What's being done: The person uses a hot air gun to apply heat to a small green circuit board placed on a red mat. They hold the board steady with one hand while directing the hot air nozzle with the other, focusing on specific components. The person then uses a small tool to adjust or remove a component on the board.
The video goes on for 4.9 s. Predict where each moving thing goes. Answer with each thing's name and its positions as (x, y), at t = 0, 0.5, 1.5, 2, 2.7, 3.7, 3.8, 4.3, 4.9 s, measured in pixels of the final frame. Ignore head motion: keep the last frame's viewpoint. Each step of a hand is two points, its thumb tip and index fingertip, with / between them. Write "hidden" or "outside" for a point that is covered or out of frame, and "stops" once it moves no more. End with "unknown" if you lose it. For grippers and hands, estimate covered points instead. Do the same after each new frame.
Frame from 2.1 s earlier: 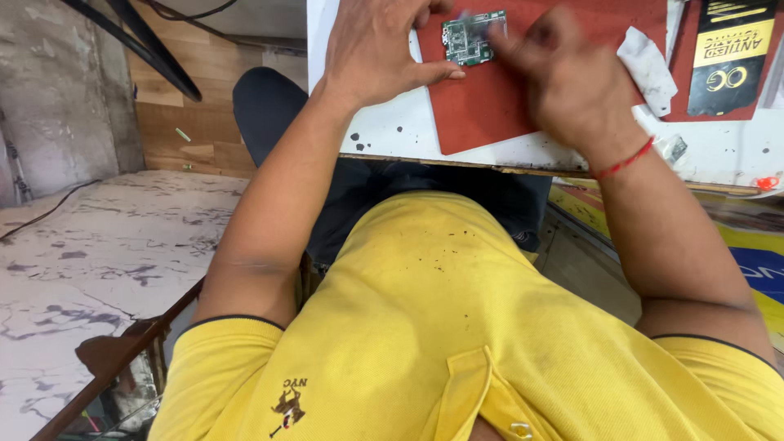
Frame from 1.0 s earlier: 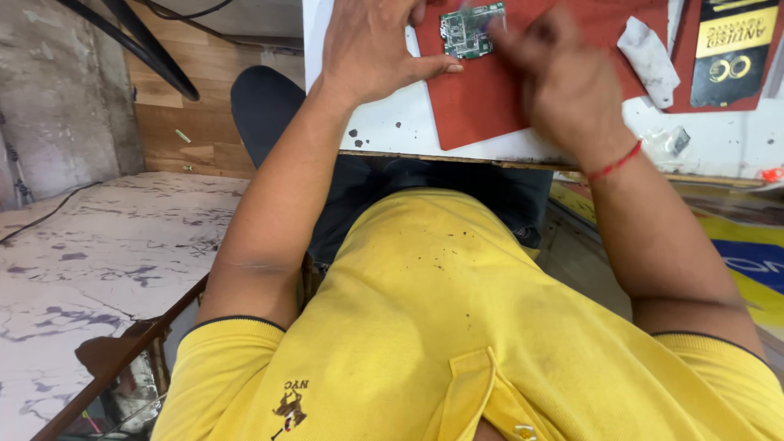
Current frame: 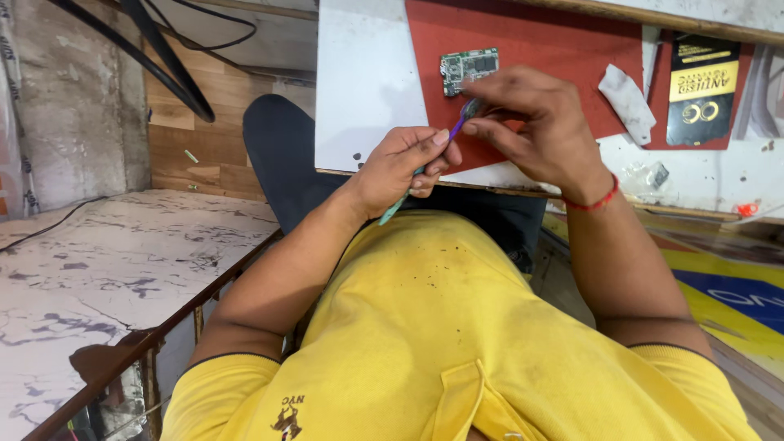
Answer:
small green circuit board: (469, 70) (469, 70) (469, 58) (468, 68) (467, 83) (466, 94) (476, 73) (460, 39) (437, 86)
purple and teal toothbrush: (437, 152) (436, 146) (451, 111) (427, 97) outside stops
black hot air gun with hose: hidden hidden hidden hidden outside outside outside (373, 73) (289, 113)
left hand: (438, 134)/(449, 161) (431, 160)/(436, 137) (420, 143)/(432, 114) (407, 127)/(417, 104) outside outside (295, 31)/outside (370, 138)/(364, 103) (308, 92)/(321, 91)
right hand: (471, 122)/(468, 78) (475, 124)/(474, 97) (483, 93)/(502, 57) (491, 95)/(499, 64) (489, 100)/(494, 69) (495, 100)/(520, 48) (498, 104)/(548, 25) (467, 88)/(467, 61) (474, 88)/(469, 77)

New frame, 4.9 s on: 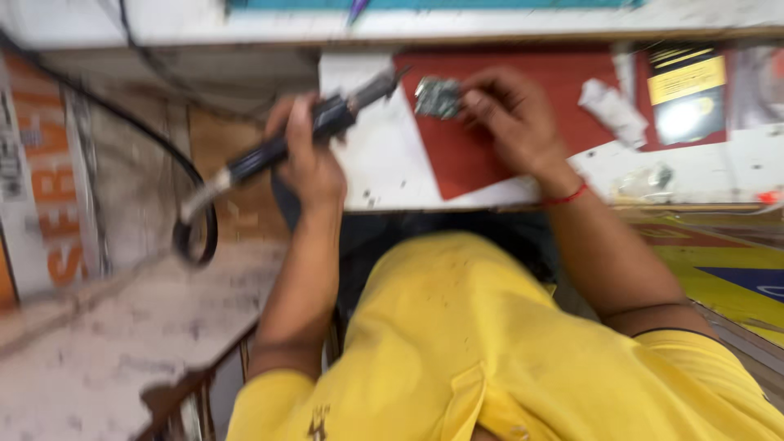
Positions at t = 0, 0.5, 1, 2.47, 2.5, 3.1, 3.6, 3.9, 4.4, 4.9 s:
small green circuit board: (440, 98) (456, 83) (465, 76) (466, 68) (466, 66) (463, 63) (460, 69) (458, 66) stops
black hot air gun with hose: (292, 141) (327, 129) (320, 127) (324, 127) (322, 124) (320, 112) (330, 117) (324, 114) (333, 118) (329, 119)
left hand: (311, 117)/(324, 115) (352, 94)/(361, 101) (369, 97)/(371, 94) (376, 92)/(371, 89) (376, 92)/(371, 88) (378, 87)/(369, 81) (383, 92)/(371, 81) (384, 94)/(371, 81) (387, 94)/(376, 83) (382, 90)/(371, 77)
right hand: (478, 97)/(473, 85) (482, 99)/(480, 67) (499, 83)/(486, 56) (496, 76)/(485, 43) (495, 76)/(484, 44) (491, 73)/(489, 39) (487, 73)/(484, 39) stops

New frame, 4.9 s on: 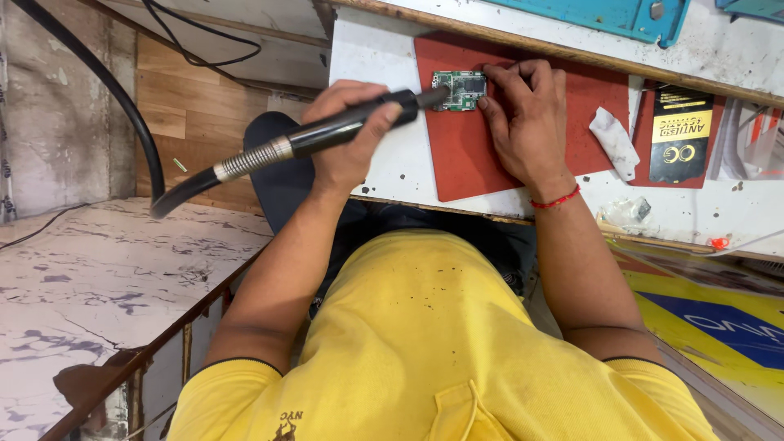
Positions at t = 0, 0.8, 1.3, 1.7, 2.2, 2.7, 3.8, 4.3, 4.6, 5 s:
black hot air gun with hose: (341, 127) (338, 127) (340, 130) (339, 132) (337, 124) (335, 124) (340, 134) (341, 132) (338, 130) (324, 133)
left hand: (394, 106)/(382, 91) (389, 107)/(376, 93) (393, 110)/(380, 92) (391, 110)/(377, 92) (394, 113)/(382, 99) (394, 114)/(385, 99) (392, 111)/(381, 100) (393, 109)/(382, 95) (397, 115)/(385, 101) (376, 110)/(372, 101)
right hand: (485, 101)/(487, 70) (466, 123)/(480, 77) (473, 118)/(482, 75) (483, 117)/(485, 75) (486, 117)/(486, 76) (485, 113)/(489, 74) (487, 117)/(485, 77) (485, 120)/(484, 80) (489, 117)/(493, 79) (497, 115)/(496, 85)

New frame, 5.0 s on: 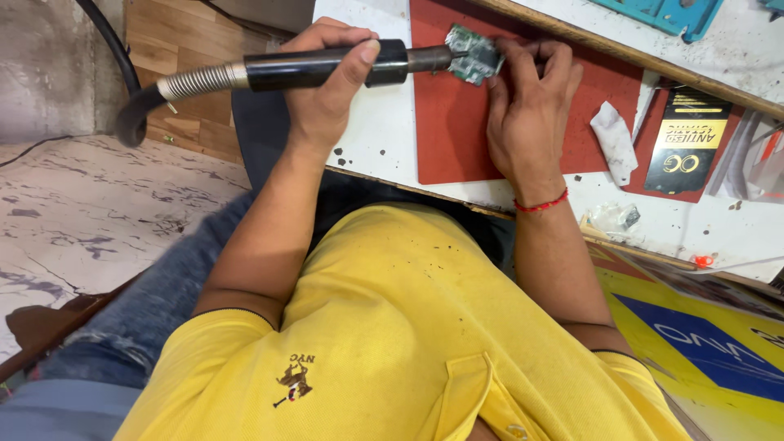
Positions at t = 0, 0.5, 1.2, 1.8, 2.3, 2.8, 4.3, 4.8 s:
small green circuit board: (473, 55) (476, 67) (472, 66) (472, 70) (469, 71) (460, 93) (465, 67) (464, 66)
black hot air gun with hose: (312, 69) (325, 45) (317, 26) (344, 50) (348, 52) (352, 74) (341, 53) (346, 64)
left hand: (373, 48)/(369, 41) (384, 15)/(384, 34) (371, 5)/(381, 27) (407, 38)/(402, 35) (412, 31)/(408, 30) (399, 54)/(398, 59) (400, 42)/(397, 41) (399, 42)/(396, 42)
right hand: (501, 81)/(503, 46) (507, 83)/(511, 42) (500, 81)/(503, 45) (506, 84)/(505, 57) (496, 86)/(501, 50) (484, 107)/(490, 75) (489, 84)/(496, 54) (490, 83)/(498, 50)

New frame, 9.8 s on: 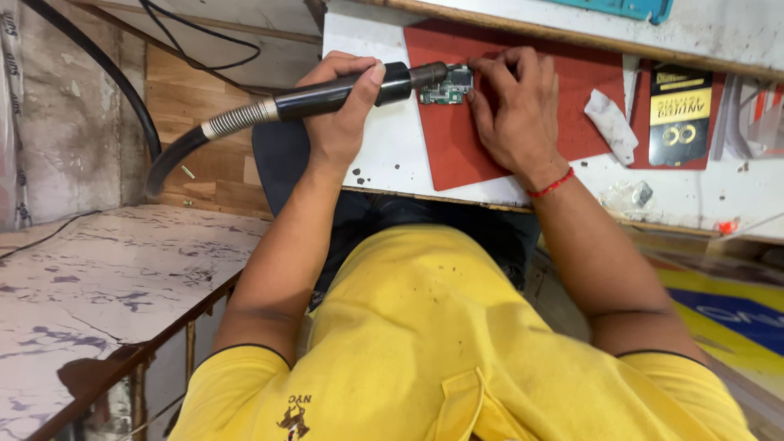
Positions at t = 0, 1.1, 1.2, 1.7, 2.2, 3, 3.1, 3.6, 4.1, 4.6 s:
small green circuit board: (446, 85) (441, 80) (441, 86) (435, 87) (431, 71) (430, 74) (429, 74) (429, 69) (429, 81) (430, 84)
black hot air gun with hose: (330, 96) (324, 101) (329, 108) (312, 111) (316, 109) (303, 101) (320, 114) (321, 114) (311, 106) (314, 109)
left hand: (384, 73)/(380, 68) (377, 82)/(371, 79) (379, 81)/(372, 79) (370, 85)/(365, 79) (362, 79)/(358, 75) (362, 78)/(354, 72) (369, 82)/(361, 74) stops
right hand: (474, 92)/(475, 64) (469, 86)/(462, 64) (468, 88)/(461, 65) (464, 89)/(459, 62) (464, 82)/(460, 57) (463, 82)/(458, 59) (462, 83)/(459, 59) (465, 79)/(461, 56) (462, 86)/(455, 62) (462, 85)/(454, 63)

